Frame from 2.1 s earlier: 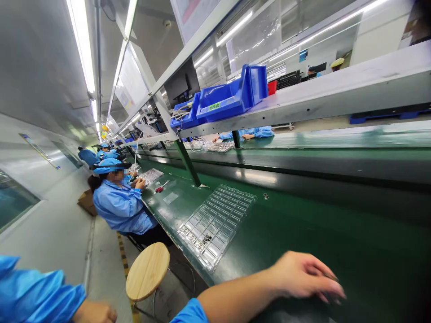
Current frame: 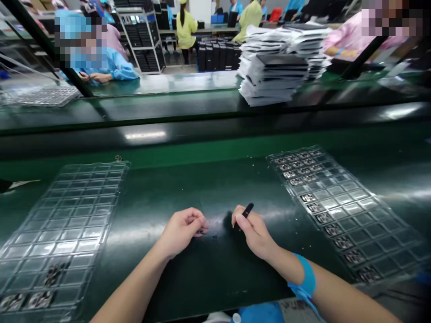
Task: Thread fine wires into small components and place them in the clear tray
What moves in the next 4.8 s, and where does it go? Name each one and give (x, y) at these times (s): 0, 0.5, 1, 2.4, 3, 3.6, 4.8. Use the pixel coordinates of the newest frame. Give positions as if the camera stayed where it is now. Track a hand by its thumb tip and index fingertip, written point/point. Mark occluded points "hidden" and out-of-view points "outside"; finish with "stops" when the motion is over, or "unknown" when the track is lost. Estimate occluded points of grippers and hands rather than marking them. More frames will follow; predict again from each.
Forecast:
black tweezers: (246, 212) (234, 230) (233, 232) (242, 225) (242, 224) (240, 223) (239, 248)
small component with fine wire: (201, 230) (204, 234) (203, 233) (209, 241) stops
left hand: (207, 218)/(204, 224) (208, 227)/(209, 231) (208, 226)/(208, 231) (215, 231)/(218, 242) stops
right hand: (238, 214)/(233, 227) (221, 235)/(221, 236) (222, 234)/(220, 237) (226, 231)/(226, 234) (226, 228)/(226, 231) (224, 227)/(226, 231) (225, 244)/(220, 240)

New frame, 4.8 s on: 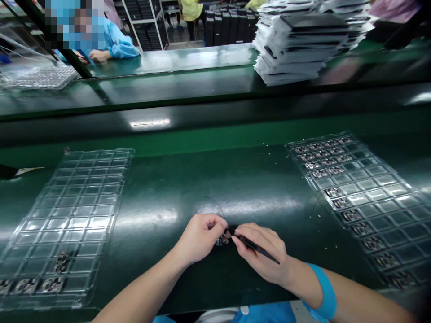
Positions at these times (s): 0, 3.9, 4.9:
black tweezers: (255, 247) (247, 212) (253, 216)
small component with fine wire: (223, 238) (109, 151) (109, 151)
small component with fine wire: (64, 262) (211, 222) (233, 229)
left hand: (227, 222)/(228, 237) (218, 216)/(214, 206) (245, 237)/(240, 228)
right hand: (238, 240)/(233, 237) (239, 219)/(235, 220) (236, 220)/(236, 226)

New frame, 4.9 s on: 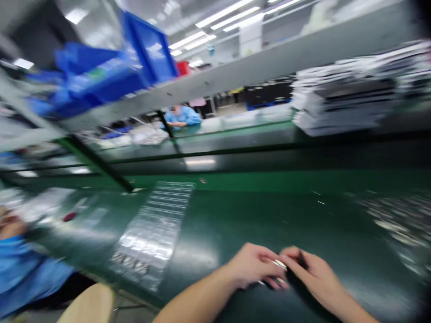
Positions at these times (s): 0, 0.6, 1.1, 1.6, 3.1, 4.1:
black tweezers: (302, 260) (298, 258) (295, 257) (296, 270) (310, 266) (308, 267)
small component with fine wire: (278, 267) (260, 258) (247, 251) (264, 269) (268, 276) (270, 281)

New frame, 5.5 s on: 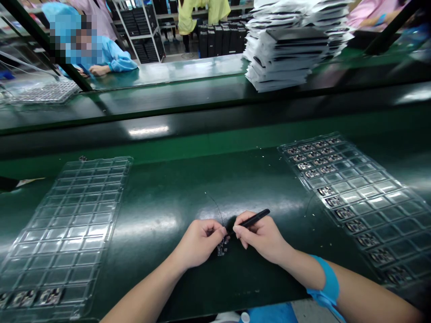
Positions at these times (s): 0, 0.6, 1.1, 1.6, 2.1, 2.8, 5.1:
black tweezers: (252, 221) (254, 245) (245, 229) (243, 233) (244, 228) (244, 216) (242, 212)
small component with fine wire: (223, 245) (223, 243) (223, 238) (223, 241) (226, 248) (128, 154) (128, 154)
small component with fine wire: (2, 300) (2, 300) (2, 300) (2, 300) (2, 300) (2, 300) (227, 215)
left hand: (226, 229)/(227, 241) (226, 225)/(225, 239) (229, 229)/(233, 228) (230, 232)/(238, 230) (232, 234)/(241, 231) (188, 190)/(187, 188) (239, 229)/(232, 219)
right hand: (234, 227)/(236, 230) (238, 240)/(234, 239) (237, 228)/(238, 239) (237, 232)/(238, 242) (231, 228)/(237, 241) (235, 215)/(239, 225) (234, 219)/(231, 222)

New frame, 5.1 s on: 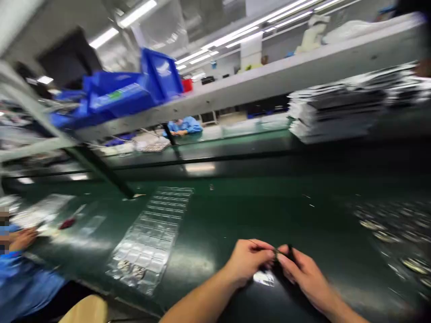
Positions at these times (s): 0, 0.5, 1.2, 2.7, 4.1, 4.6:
black tweezers: (291, 254) (298, 265) (304, 261) (310, 259) (290, 283) (291, 284)
small component with fine wire: (275, 255) (274, 258) (280, 273) (261, 264) (261, 268) (263, 271)
left hand: (283, 259)/(279, 255) (279, 255)/(277, 256) (286, 271)/(289, 273) (267, 253)/(266, 258) (263, 257)/(265, 262) (264, 258)/(266, 264)
right hand: (280, 256)/(279, 263) (281, 259)/(284, 273) (283, 260)/(288, 268) (298, 255)/(289, 263) (275, 280)/(273, 282) (274, 280)/(273, 283)

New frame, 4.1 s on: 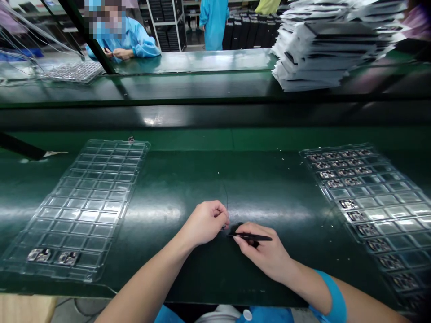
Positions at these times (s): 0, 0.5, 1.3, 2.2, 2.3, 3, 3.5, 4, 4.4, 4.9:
black tweezers: (253, 237) (253, 237) (270, 218) (269, 216) (269, 216) (269, 216) (269, 216) (268, 216) (268, 216) (272, 236)
small component with fine wire: (223, 224) (225, 226) (232, 233) stops
left hand: (227, 216)/(228, 220) (228, 216)/(229, 222) (239, 219)/(239, 229) stops
right hand: (238, 237)/(235, 238) (237, 236)/(235, 239) (250, 222)/(251, 224) (249, 219)/(251, 223) (249, 219)/(250, 223) (249, 218)/(249, 223) (248, 219)/(249, 223) (248, 219)/(249, 223) (248, 219)/(248, 222) (250, 227)/(249, 230)

